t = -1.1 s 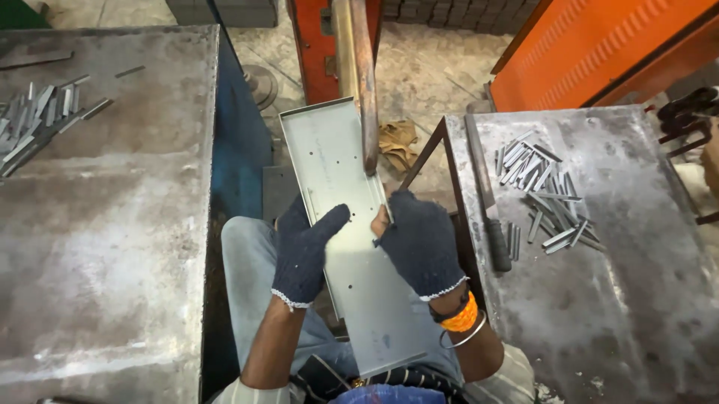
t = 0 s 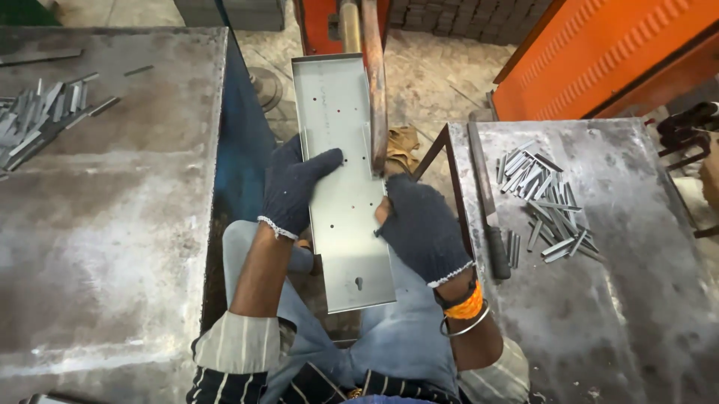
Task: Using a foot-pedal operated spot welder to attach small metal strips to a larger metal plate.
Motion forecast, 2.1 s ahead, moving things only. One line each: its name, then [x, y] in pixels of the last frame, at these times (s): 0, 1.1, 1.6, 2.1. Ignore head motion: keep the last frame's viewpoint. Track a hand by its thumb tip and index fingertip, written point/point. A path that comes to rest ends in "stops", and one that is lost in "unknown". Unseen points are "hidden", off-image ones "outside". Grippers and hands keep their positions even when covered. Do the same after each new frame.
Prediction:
grey metal plate with holes: [344, 185] [273, 282] outside outside
small flat metal bar: [384, 189] hidden [182, 347] [205, 333]
left hand: [337, 159]/[337, 145] [278, 250]/[271, 233] outside [159, 317]/[117, 309]
right hand: [383, 208]/[392, 203] [311, 245]/[328, 249] [194, 352]/[201, 347] [214, 341]/[218, 334]

